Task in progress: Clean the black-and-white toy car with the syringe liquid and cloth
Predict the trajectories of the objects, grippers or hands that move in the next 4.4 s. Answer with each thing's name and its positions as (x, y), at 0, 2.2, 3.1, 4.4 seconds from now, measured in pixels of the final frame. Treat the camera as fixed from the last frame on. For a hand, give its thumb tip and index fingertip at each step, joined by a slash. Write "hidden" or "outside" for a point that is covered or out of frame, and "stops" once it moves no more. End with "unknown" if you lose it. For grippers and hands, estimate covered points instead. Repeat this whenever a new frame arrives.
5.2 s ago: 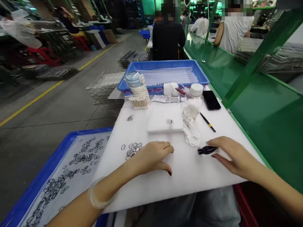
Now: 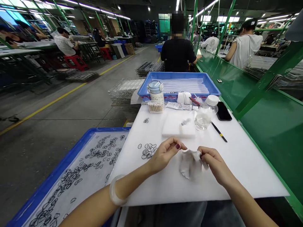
white wiping cloth: (191, 164) (232, 123) (236, 113) (189, 168)
left hand: (184, 149)/(184, 150) (162, 142)/(167, 147) (171, 147)/(174, 149) (186, 169)/(186, 166)
right hand: (201, 159)/(202, 164) (239, 109)/(235, 114) (255, 93)/(249, 102) (193, 173)/(188, 171)

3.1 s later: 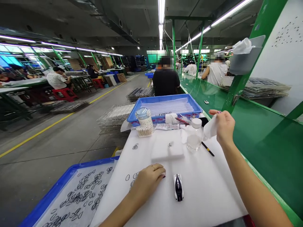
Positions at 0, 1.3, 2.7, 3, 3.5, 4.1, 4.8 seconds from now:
white wiping cloth: (211, 128) (175, 193) (185, 186) (185, 186) (187, 185) stops
left hand: (160, 172)/(164, 173) (173, 195)/(174, 191) (177, 193)/(176, 182) (177, 193)/(176, 182) (177, 192)/(174, 175) (178, 193)/(176, 177) (180, 197)/(177, 176)
right hand: (218, 112)/(217, 118) (180, 198)/(174, 196) (184, 187)/(185, 190) (183, 187)/(185, 191) (187, 186)/(184, 190) (186, 189)/(186, 189) (187, 190)/(187, 188)

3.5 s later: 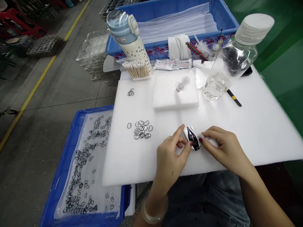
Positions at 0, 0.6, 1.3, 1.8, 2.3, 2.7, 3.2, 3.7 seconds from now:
black-and-white toy car: (193, 138) (193, 138) (194, 140) (196, 147) (195, 146) (194, 146) (198, 146) (196, 144)
white wiping cloth: (202, 137) (202, 136) (202, 138) (207, 146) (204, 149) (201, 150) (219, 129) (216, 126)
left hand: (189, 143)/(186, 126) (190, 143)/(189, 129) (191, 145)/(190, 127) (197, 151)/(193, 136) (190, 147)/(193, 138) (189, 148)/(192, 137) (192, 146)/(193, 137) (191, 144)/(193, 136)
right hand: (202, 138)/(197, 141) (200, 141)/(199, 140) (202, 142)/(201, 140) (211, 150)/(208, 147) (207, 153)/(203, 150) (206, 154)/(201, 151) (215, 134)/(215, 123) (201, 148)/(201, 144)

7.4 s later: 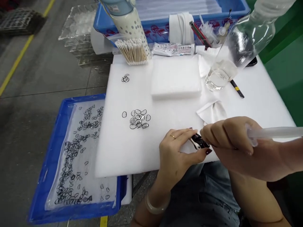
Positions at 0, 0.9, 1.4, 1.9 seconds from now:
black-and-white toy car: (199, 141) (200, 141) (200, 142) (198, 150)
left hand: (208, 147)/(200, 135) (208, 146)/(199, 135) (207, 145)/(199, 135) (205, 158)/(199, 137)

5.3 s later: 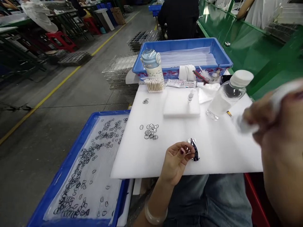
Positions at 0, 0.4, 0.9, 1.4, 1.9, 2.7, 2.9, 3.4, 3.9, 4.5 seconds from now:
white wiping cloth: (256, 117) (191, 152) (206, 147) (202, 147) (202, 147) (203, 152) (202, 152) (202, 152) (221, 133) (221, 133)
left hand: (186, 148)/(190, 147) (188, 151)/(187, 149) (192, 153)/(194, 150) (193, 154)/(192, 144) (192, 152)/(193, 144) (193, 152)/(194, 141) (193, 152)/(195, 141) (191, 153)/(195, 141) (192, 149)/(195, 142) (189, 153)/(194, 145)
right hand: (281, 85)/(271, 99) (196, 156)/(191, 156) (204, 148)/(202, 150) (201, 150)/(200, 150) (199, 150)/(200, 151) (207, 158)/(203, 155) (206, 158)/(202, 155) (204, 161)/(199, 158) (209, 151)/(211, 144) (201, 163)/(201, 154)

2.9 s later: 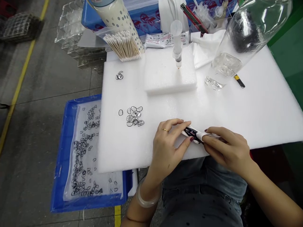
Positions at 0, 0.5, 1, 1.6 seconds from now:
white wiping cloth: (202, 136) (201, 137) (232, 108) (232, 108)
right hand: (206, 140)/(201, 138) (204, 144)/(198, 142) (210, 134)/(214, 125) (200, 147)/(199, 137)

